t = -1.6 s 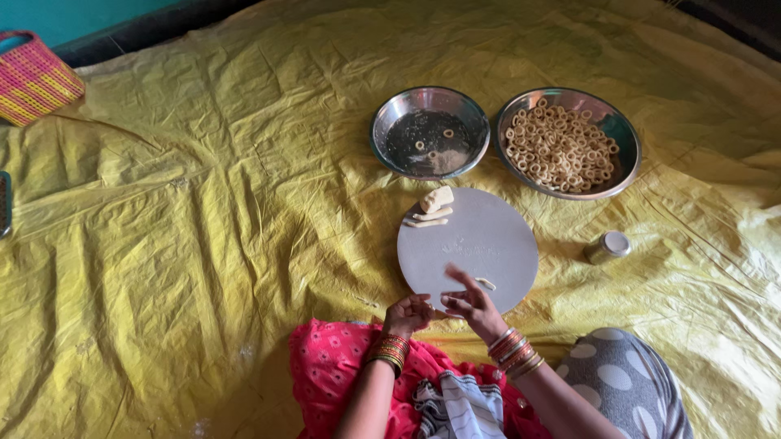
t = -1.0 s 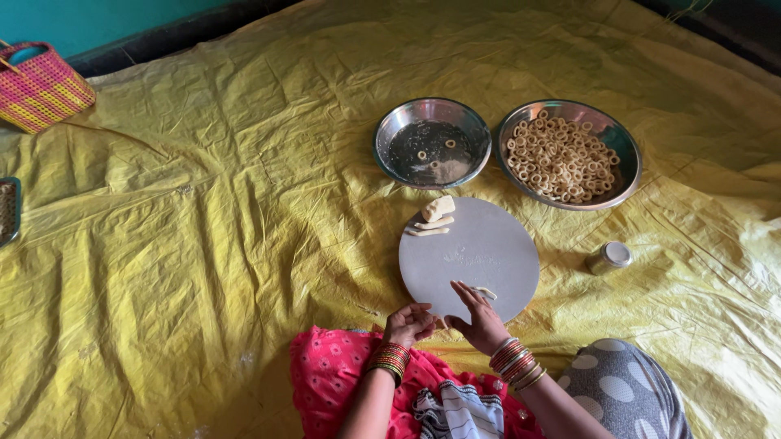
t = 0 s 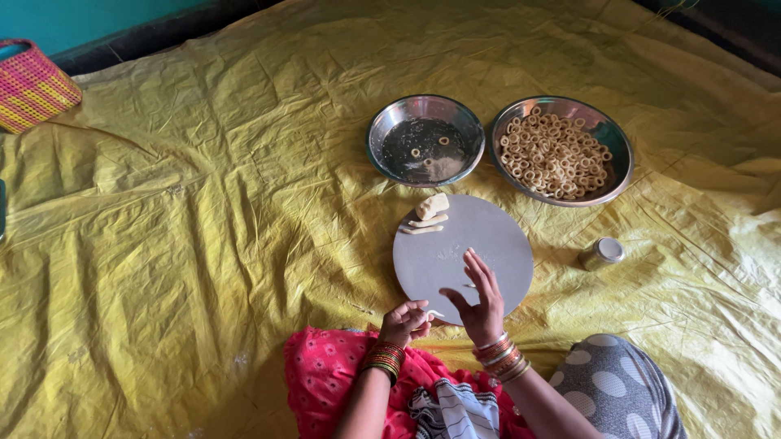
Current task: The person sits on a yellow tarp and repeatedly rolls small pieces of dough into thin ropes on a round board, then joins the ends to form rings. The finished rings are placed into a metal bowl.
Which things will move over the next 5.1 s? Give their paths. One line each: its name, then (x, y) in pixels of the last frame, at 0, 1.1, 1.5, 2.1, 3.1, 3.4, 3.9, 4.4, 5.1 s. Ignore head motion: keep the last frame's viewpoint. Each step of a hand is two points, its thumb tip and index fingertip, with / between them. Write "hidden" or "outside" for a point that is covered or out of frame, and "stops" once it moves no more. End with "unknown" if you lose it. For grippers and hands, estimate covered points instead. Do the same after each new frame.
small dough piece: (470, 285) (470, 285) (470, 285) (467, 285) hidden hidden (465, 251) (462, 251) (459, 250)
left hand: (424, 313)/(426, 304) (423, 312)/(421, 299) (424, 313)/(417, 291) (427, 311)/(424, 298) (412, 307)/(417, 293) (416, 302)/(411, 284) (401, 242)/(401, 237) (402, 234)/(404, 230) (403, 234)/(406, 230)
right hand: (443, 293)/(465, 255) (439, 315)/(432, 311) (435, 309)/(428, 317) (468, 290)/(466, 283) (440, 296)/(472, 268) (481, 236)/(518, 220) (429, 302)/(470, 275) (462, 262)/(505, 248) (469, 276)/(502, 257)

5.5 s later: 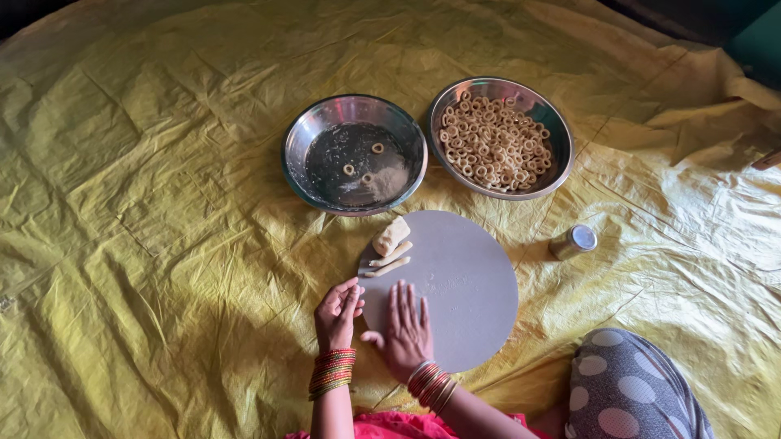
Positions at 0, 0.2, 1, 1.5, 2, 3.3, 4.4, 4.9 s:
small dough piece: hidden hidden hidden (453, 289) hidden (444, 310) (474, 346) (466, 382)
left hand: (356, 288)/(356, 280) (351, 289)/(352, 280) (350, 287)/(351, 279) (352, 285)/(354, 278) (355, 288)/(356, 280) (351, 289)/(352, 281) (410, 334)/(410, 323) (450, 390)/(447, 376)
right hand: (372, 330)/(404, 290) (426, 274)/(460, 246) (433, 272)/(470, 245) (444, 255)/(485, 231) (432, 280)/(472, 255) (431, 263)/(464, 226) (484, 345)/(480, 344) (480, 365)/(468, 358)

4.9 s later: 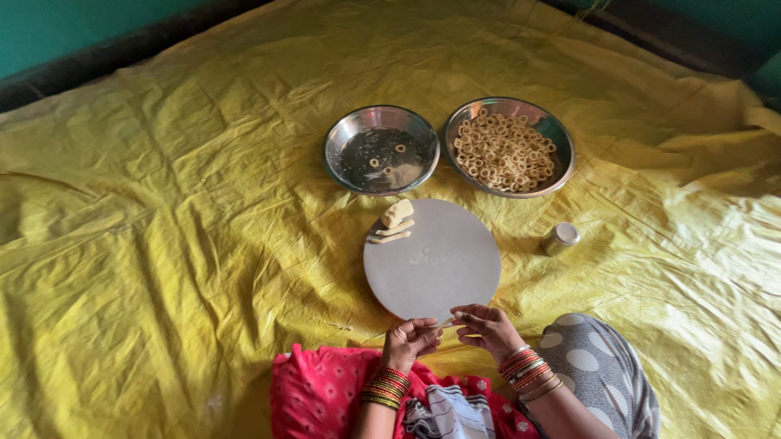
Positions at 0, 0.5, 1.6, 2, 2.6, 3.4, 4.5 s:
small dough piece: (444, 323) (427, 330) (433, 330) (432, 328) (424, 328) stops
left hand: (434, 332)/(435, 323) (419, 327)/(419, 319) (429, 332)/(437, 310) (429, 333)/(431, 308) (424, 330)/(409, 302) (423, 330)/(416, 310) (416, 328)/(417, 312)
right hand: (461, 316)/(455, 313) (438, 335)/(434, 335) (439, 332)/(434, 334) (441, 333)/(435, 334) (435, 331)/(430, 322) (452, 304)/(452, 287) (437, 325)/(431, 326)

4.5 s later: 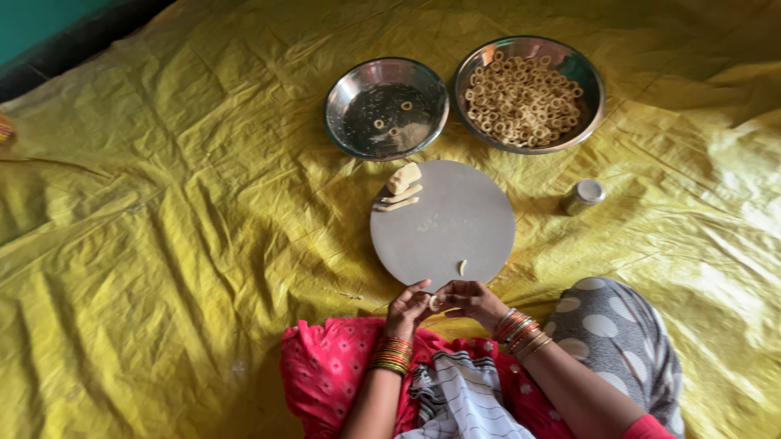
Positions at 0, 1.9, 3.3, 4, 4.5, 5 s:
short thick dough strip: (403, 195) (403, 195) (465, 270) (461, 269) hidden hidden
left hand: (426, 299)/(427, 283) (431, 297)/(420, 276) (424, 287)/(422, 276) (425, 288)/(424, 280) (381, 281)/(379, 270) (381, 260)/(368, 240)
right hand: (445, 298)/(440, 298) (449, 237)/(445, 224) (477, 260)/(476, 248) (460, 265)/(456, 261) (432, 258)/(459, 223) (411, 281)/(448, 251)

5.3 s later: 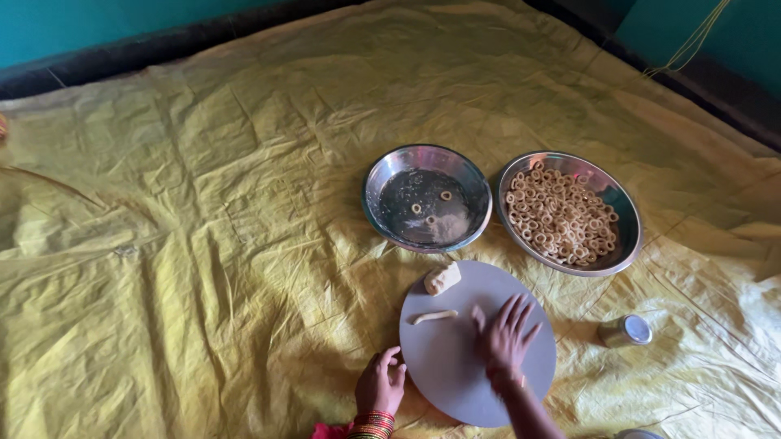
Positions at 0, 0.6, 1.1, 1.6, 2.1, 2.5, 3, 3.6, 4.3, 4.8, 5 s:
short thick dough strip: hidden (490, 395) (497, 321) (486, 345) (472, 374) (496, 326) (467, 375) (495, 347) (478, 365) (477, 367) (464, 399)
slender curved dough strip: (434, 316) (434, 316) (434, 316) (434, 316) (434, 316) (434, 316) (434, 316) (435, 320) (446, 302) stops
left hand: (404, 367)/(397, 348) (402, 360)/(393, 342) (398, 353)/(387, 334) (398, 356)/(389, 341) (399, 353)/(391, 339) (398, 355)/(391, 346) stops
right hand: (477, 312)/(518, 298) (430, 409)/(474, 378) (499, 276)/(543, 266) (452, 363)/(489, 331) (433, 388)/(478, 359) (491, 295)/(535, 285) (440, 398)/(480, 363) (441, 322)/(441, 310) (437, 395)/(471, 354) (433, 321)/(474, 299) (399, 397)/(441, 361)

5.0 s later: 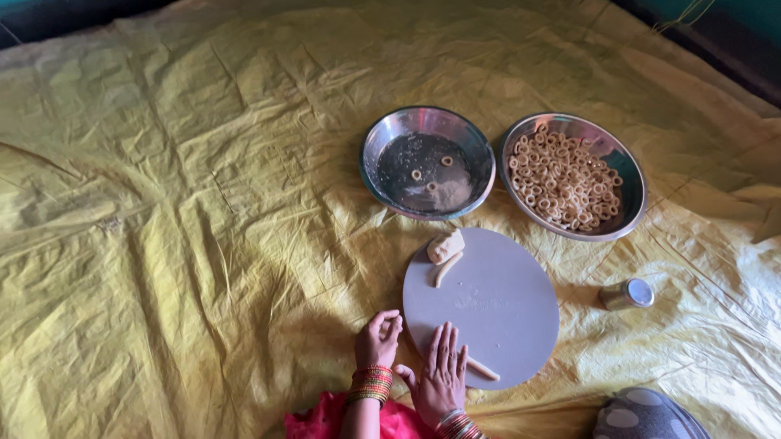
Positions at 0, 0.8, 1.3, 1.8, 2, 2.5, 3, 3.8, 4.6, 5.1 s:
short thick dough strip: (466, 362) (475, 348) (472, 363) (491, 313) (476, 350) (482, 326) (485, 338) (483, 298) (479, 308) (475, 307)
left hand: (399, 318)/(396, 315) (398, 317)/(394, 311) (394, 317)/(391, 313) (394, 316)/(390, 315) (392, 315)/(389, 313) (434, 369)/(435, 354) (435, 365)/(445, 350) (390, 328)/(375, 304) (390, 326)/(374, 304) (393, 329)/(380, 305)
right hand: (401, 362)/(443, 326) (425, 334)/(454, 299) (411, 364)/(448, 326) (458, 272)/(500, 249) (442, 357)/(479, 324) (472, 318)/(510, 293) (494, 340)/(513, 322) (487, 279)/(526, 264) (480, 302)/(522, 282) (476, 302)/(515, 282)

